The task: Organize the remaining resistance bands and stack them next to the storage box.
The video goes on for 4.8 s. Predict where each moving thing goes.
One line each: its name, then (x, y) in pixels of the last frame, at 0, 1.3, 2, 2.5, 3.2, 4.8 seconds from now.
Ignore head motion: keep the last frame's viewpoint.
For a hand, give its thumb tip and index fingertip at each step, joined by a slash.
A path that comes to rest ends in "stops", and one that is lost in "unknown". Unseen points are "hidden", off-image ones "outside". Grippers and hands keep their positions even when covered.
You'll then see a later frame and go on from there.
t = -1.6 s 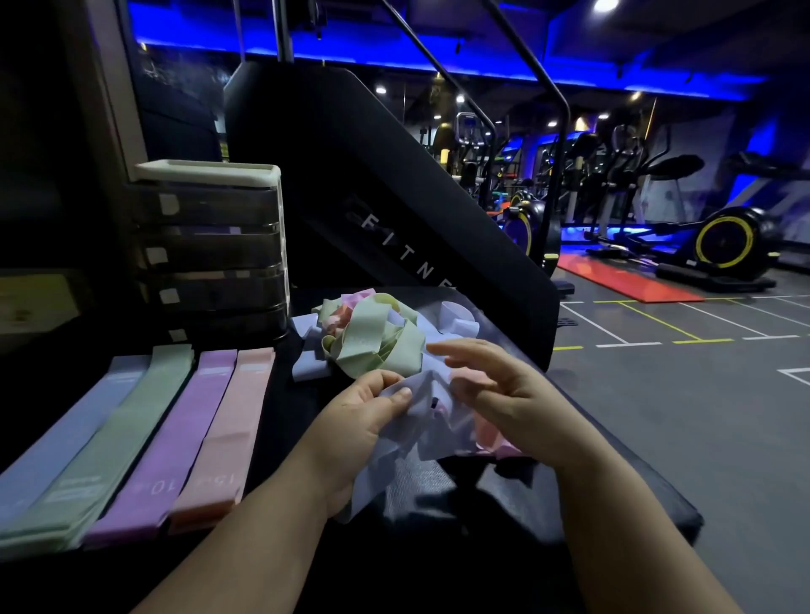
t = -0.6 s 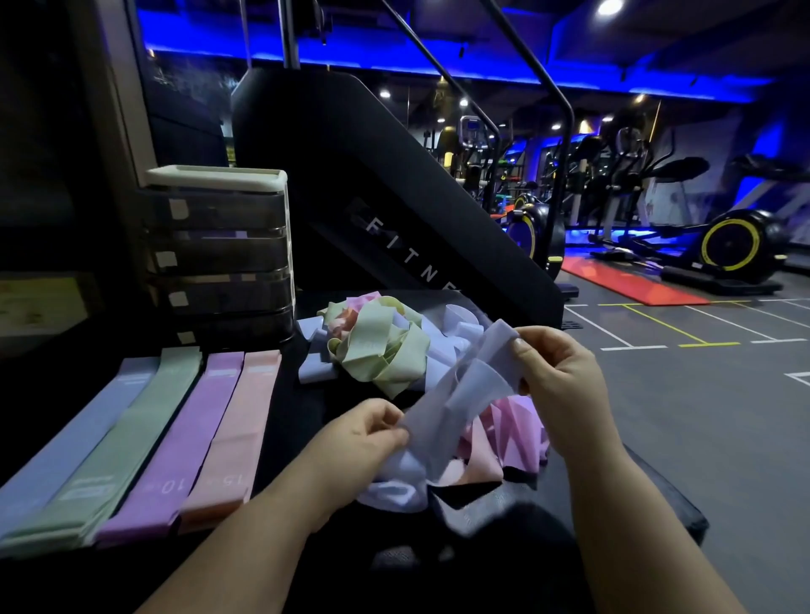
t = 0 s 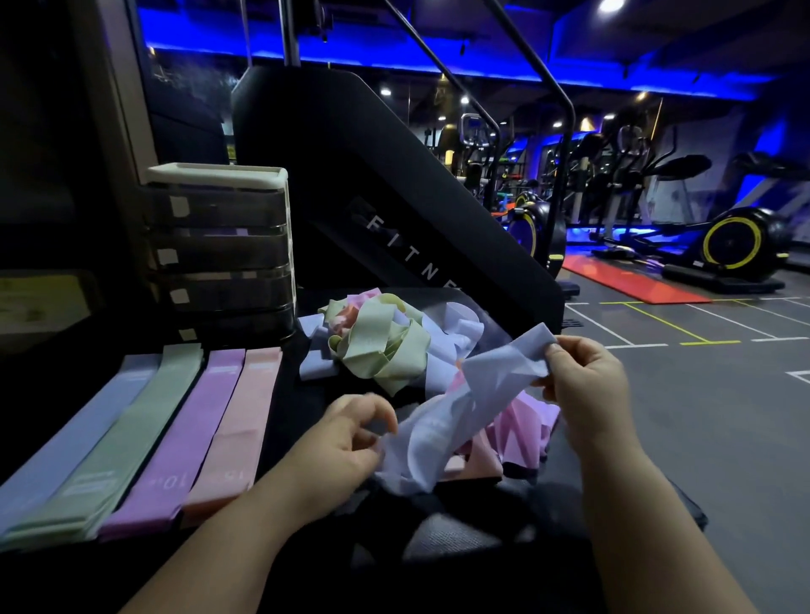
light blue resistance band: (462, 405) (426, 411) (334, 406) (209, 393) (76, 416) hidden
left hand: (376, 449)/(401, 430) (315, 434)/(301, 454) (205, 441)/(194, 417) (55, 453)/(31, 471) outside unknown
right hand: (549, 347)/(539, 345) (548, 356)/(539, 357) (463, 332)/(466, 327) (340, 293)/(333, 300) (171, 303)/(164, 305) unknown

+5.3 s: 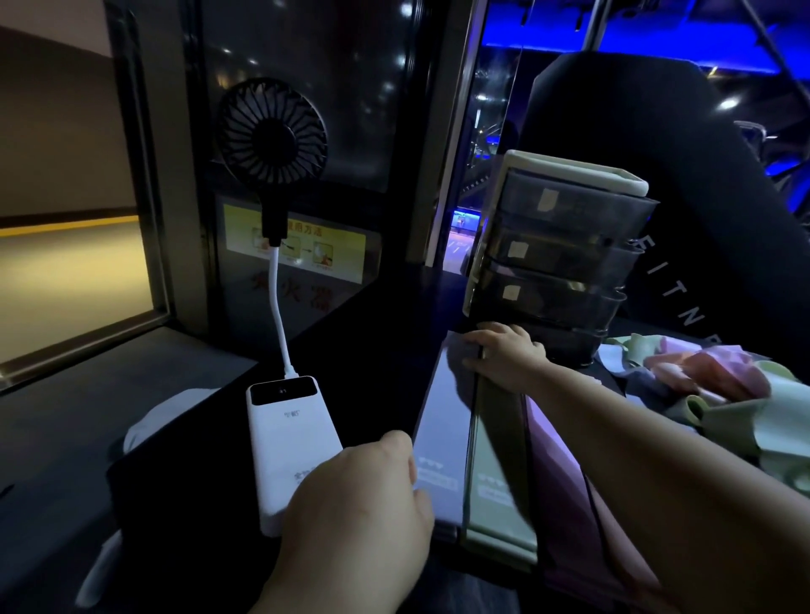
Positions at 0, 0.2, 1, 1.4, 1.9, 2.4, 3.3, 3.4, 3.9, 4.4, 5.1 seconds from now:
peach pink resistance band: outside outside outside outside outside outside (809, 568) (807, 564) outside outside outside

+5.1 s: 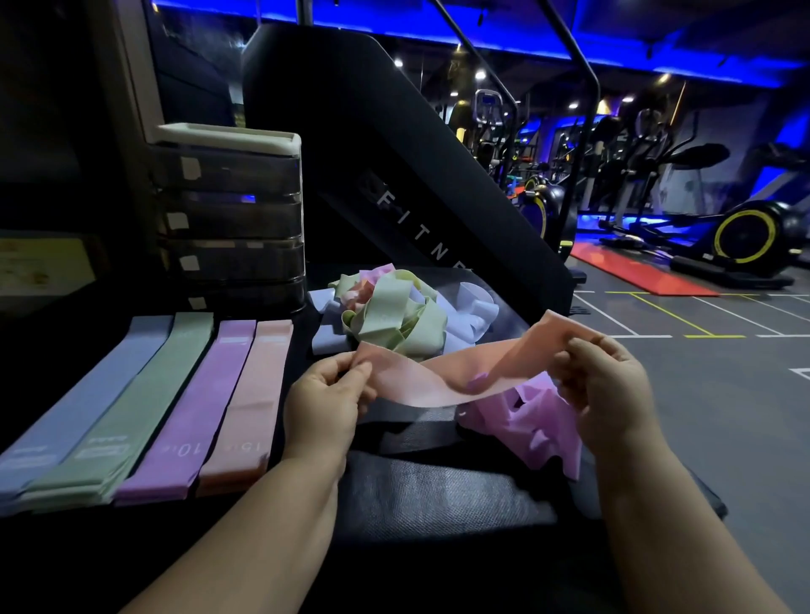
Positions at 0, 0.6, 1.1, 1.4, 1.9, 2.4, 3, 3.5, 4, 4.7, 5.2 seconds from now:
peach pink resistance band: (462, 372) (451, 367) (458, 359) (462, 365) (455, 393) (386, 372) (275, 373) (242, 354) (260, 375) (254, 395) (261, 405)
left hand: (364, 362)/(369, 355) (364, 347)/(363, 363) (354, 359)/(350, 345) (353, 352)/(360, 355) (353, 409)/(342, 422) (254, 405)/(249, 422) (166, 429)/(162, 412) (157, 437)/(147, 438) (212, 428)/(197, 422) (211, 445)/(203, 430) (214, 448)/(205, 432)
right hand: (568, 343)/(566, 338) (539, 354)/(554, 336) (566, 338)/(569, 335) (575, 335)/(570, 338) (574, 333)/(567, 339) (515, 304)/(514, 300) (383, 291)/(365, 279) (318, 264)/(301, 253) (295, 294)/(290, 290) (276, 326)/(264, 314) (276, 327)/(276, 321)

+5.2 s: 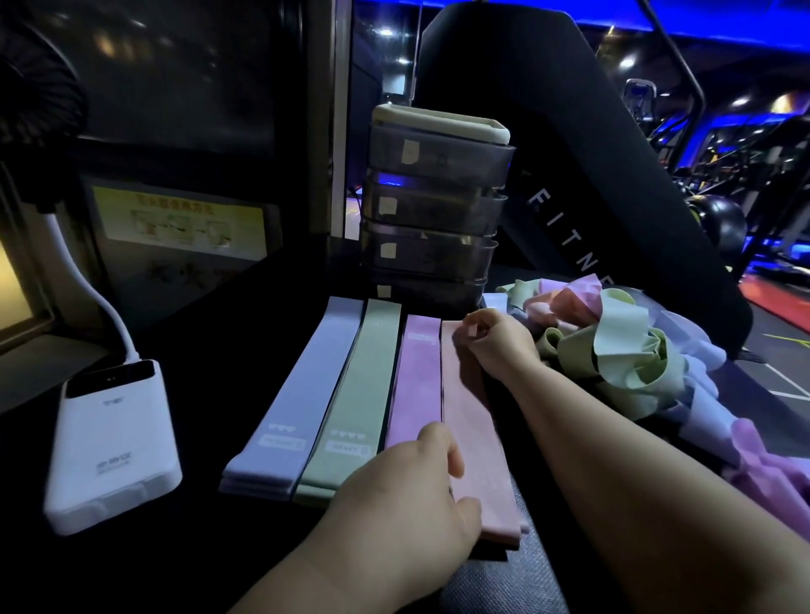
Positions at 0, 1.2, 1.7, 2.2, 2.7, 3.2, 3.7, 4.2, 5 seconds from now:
purple resistance band: (759, 458) (759, 458) (759, 458) (759, 458) (732, 465) (703, 463) (593, 400) (590, 430) (628, 443)
left hand: (478, 484)/(466, 461) (495, 487)/(464, 466) (500, 470)/(463, 468) (646, 513)/(613, 506) outside/(766, 477) (762, 458)/(751, 466) (626, 350)/(630, 363) (652, 393)/(658, 399) (737, 463)/(721, 416)
right hand: (464, 331)/(463, 324) (460, 332)/(460, 325) (478, 329)/(471, 327) (621, 427)/(614, 402) outside outside outside (743, 465)/(740, 441) (773, 441)/(780, 400)

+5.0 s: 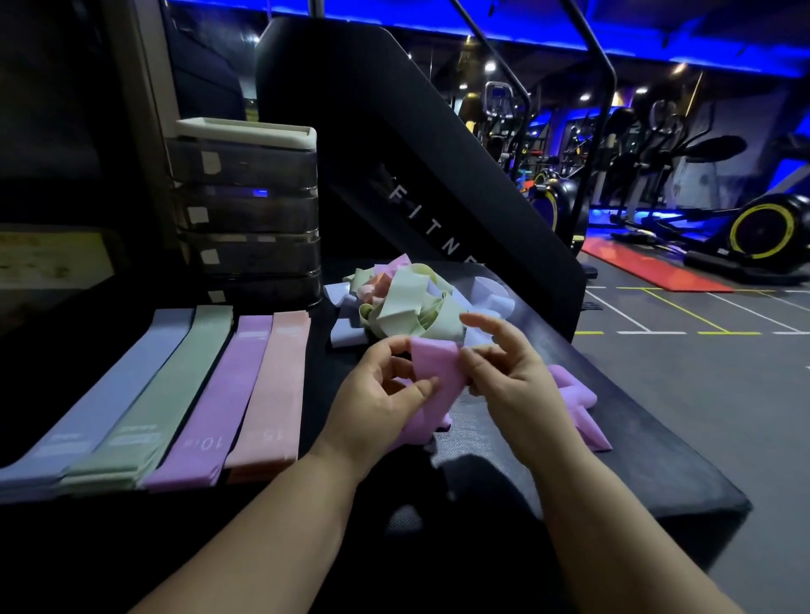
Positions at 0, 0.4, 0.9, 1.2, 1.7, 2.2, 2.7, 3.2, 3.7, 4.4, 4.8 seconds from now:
purple resistance band: (430, 386) (431, 389) (473, 371) (497, 357) (504, 376) (491, 420) (456, 419) (467, 394) (478, 355) (533, 372) (543, 408)
left hand: (437, 375)/(427, 343) (428, 359)/(429, 361) (447, 412)/(443, 380) (425, 395)/(426, 397) (430, 389)/(428, 391) (455, 419)/(448, 424) (444, 404)/(440, 411) (439, 411)/(435, 398) (429, 378)/(445, 374) (399, 345)/(393, 353) (501, 415)/(464, 395)
right hand: (460, 354)/(455, 323) (437, 369)/(436, 357) (518, 322)/(512, 331) (569, 309)/(570, 321) (583, 327)/(580, 333) (539, 372)/(543, 352) (459, 430)/(493, 443) (505, 374)/(521, 371) (550, 321)/(563, 324) (640, 306)/(659, 302) (619, 321)/(628, 317)

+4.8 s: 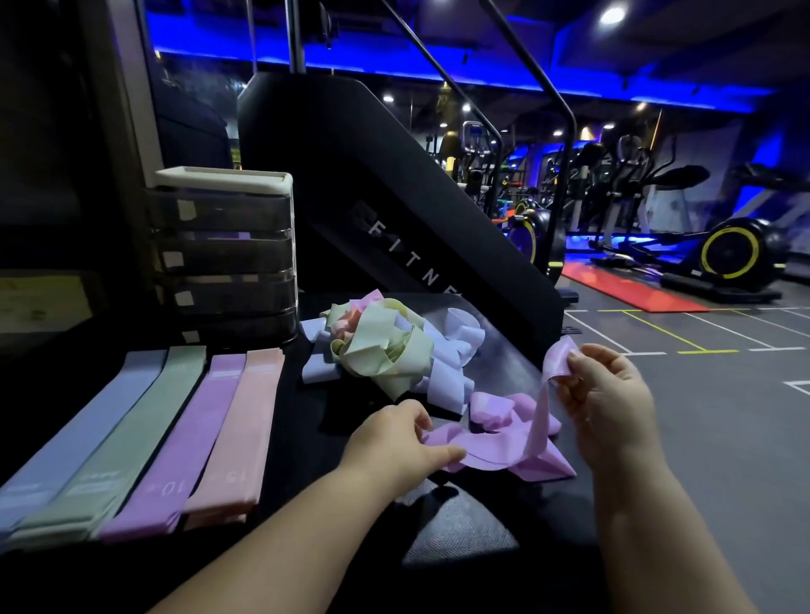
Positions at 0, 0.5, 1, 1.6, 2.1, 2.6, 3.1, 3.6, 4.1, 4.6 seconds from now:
purple resistance band: (513, 437) (487, 401) (463, 393) (356, 412) (265, 408) (211, 416) (192, 429) (194, 438) stops
left hand: (463, 446)/(428, 427) (395, 405)/(403, 398) (340, 394)/(350, 370) (237, 433)/(245, 420) (164, 485)/(161, 443) (109, 485)/(89, 479) (108, 474)/(77, 481) (134, 469)/(101, 479) (136, 475)/(107, 480) (130, 478)/(108, 484)
right hand: (568, 350)/(575, 347) (598, 352)/(610, 346) (582, 376)/(580, 365) (476, 366)/(467, 351) (383, 320)/(371, 310) (284, 317)/(274, 313) (258, 350)/(227, 337) (223, 362)/(209, 355) (237, 363)/(223, 357) (235, 364)/(213, 364)

